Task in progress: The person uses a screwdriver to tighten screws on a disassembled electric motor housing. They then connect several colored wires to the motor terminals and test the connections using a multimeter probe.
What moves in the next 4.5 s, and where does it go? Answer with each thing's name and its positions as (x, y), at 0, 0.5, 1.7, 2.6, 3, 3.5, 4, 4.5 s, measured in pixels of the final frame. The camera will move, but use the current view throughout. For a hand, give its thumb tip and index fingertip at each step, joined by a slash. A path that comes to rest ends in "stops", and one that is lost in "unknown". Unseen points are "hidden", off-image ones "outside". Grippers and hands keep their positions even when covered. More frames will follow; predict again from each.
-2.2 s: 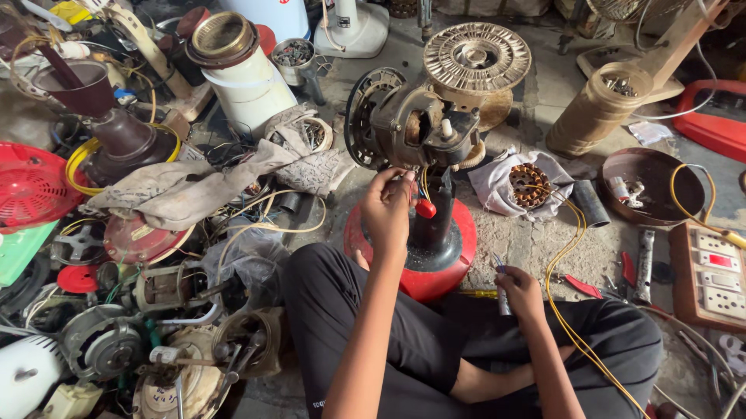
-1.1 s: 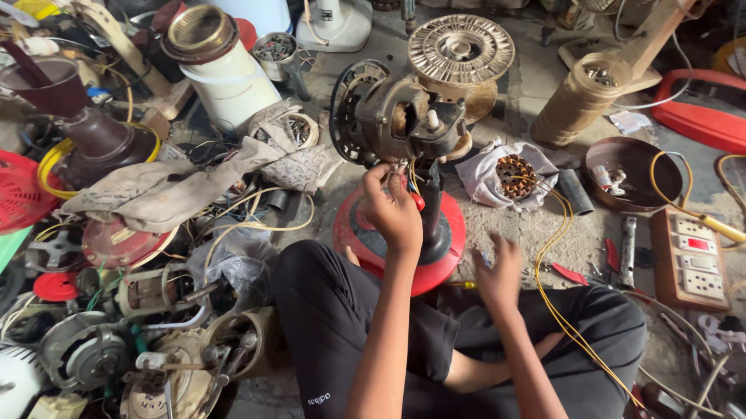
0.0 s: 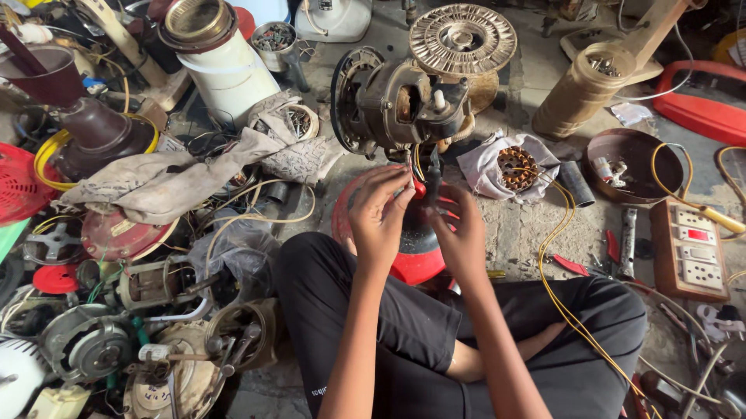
left hand: (413, 190)/(409, 173) (410, 189)/(410, 178) (401, 189)/(397, 181) (404, 190)/(397, 186) (405, 191)/(404, 194) (404, 189)/(401, 183) stops
right hand: (428, 212)/(442, 189) (422, 191)/(422, 184) (410, 187)/(417, 183) (415, 186)/(413, 186) (423, 189)/(418, 190) (417, 187)/(417, 186) (418, 196)/(427, 184) (417, 195)/(416, 179)

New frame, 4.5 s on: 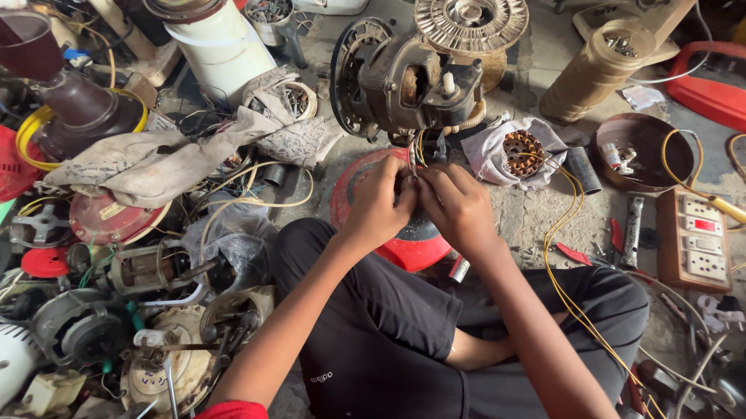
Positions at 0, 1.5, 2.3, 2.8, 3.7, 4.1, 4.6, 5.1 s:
left hand: (412, 184)/(404, 174) (403, 192)/(396, 179) (400, 193)/(395, 183) (415, 187)/(417, 190) (410, 175)/(409, 173) (414, 180)/(411, 177) (402, 190)/(400, 174) (404, 186)/(397, 174)
right hand: (423, 187)/(423, 170) (420, 177)/(418, 178) (413, 185)/(420, 175) (429, 180)/(422, 187) (437, 180)/(449, 161) (424, 179)/(426, 164) (417, 184)/(425, 171) (416, 175)/(425, 173)

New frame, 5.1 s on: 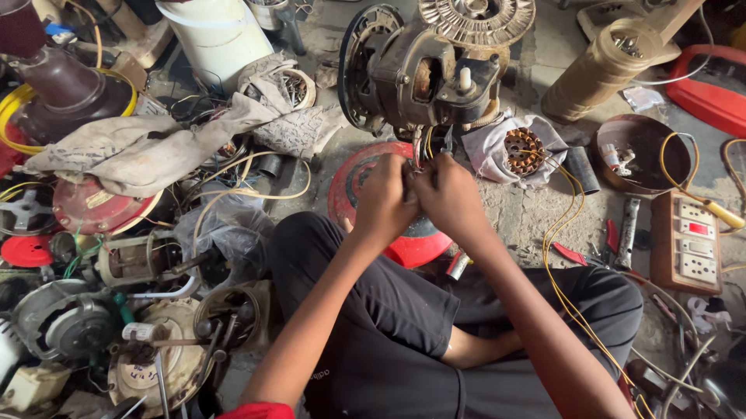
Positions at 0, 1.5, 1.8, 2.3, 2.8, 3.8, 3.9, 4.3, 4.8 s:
left hand: (411, 181)/(404, 169) (414, 181)/(419, 173) (419, 174)/(416, 173) (420, 177)/(423, 174) (421, 171)/(420, 158) (422, 173)/(419, 157) (424, 175)/(420, 162) (420, 176)/(414, 167) (421, 180)/(412, 171)
right hand: (423, 170)/(432, 168) (434, 177)/(428, 186) (437, 173)/(431, 175) (439, 168)/(433, 176) (435, 189)/(438, 170) (438, 171)/(449, 159) (438, 171)/(448, 161) (431, 181)/(443, 164) (433, 180)/(441, 166)

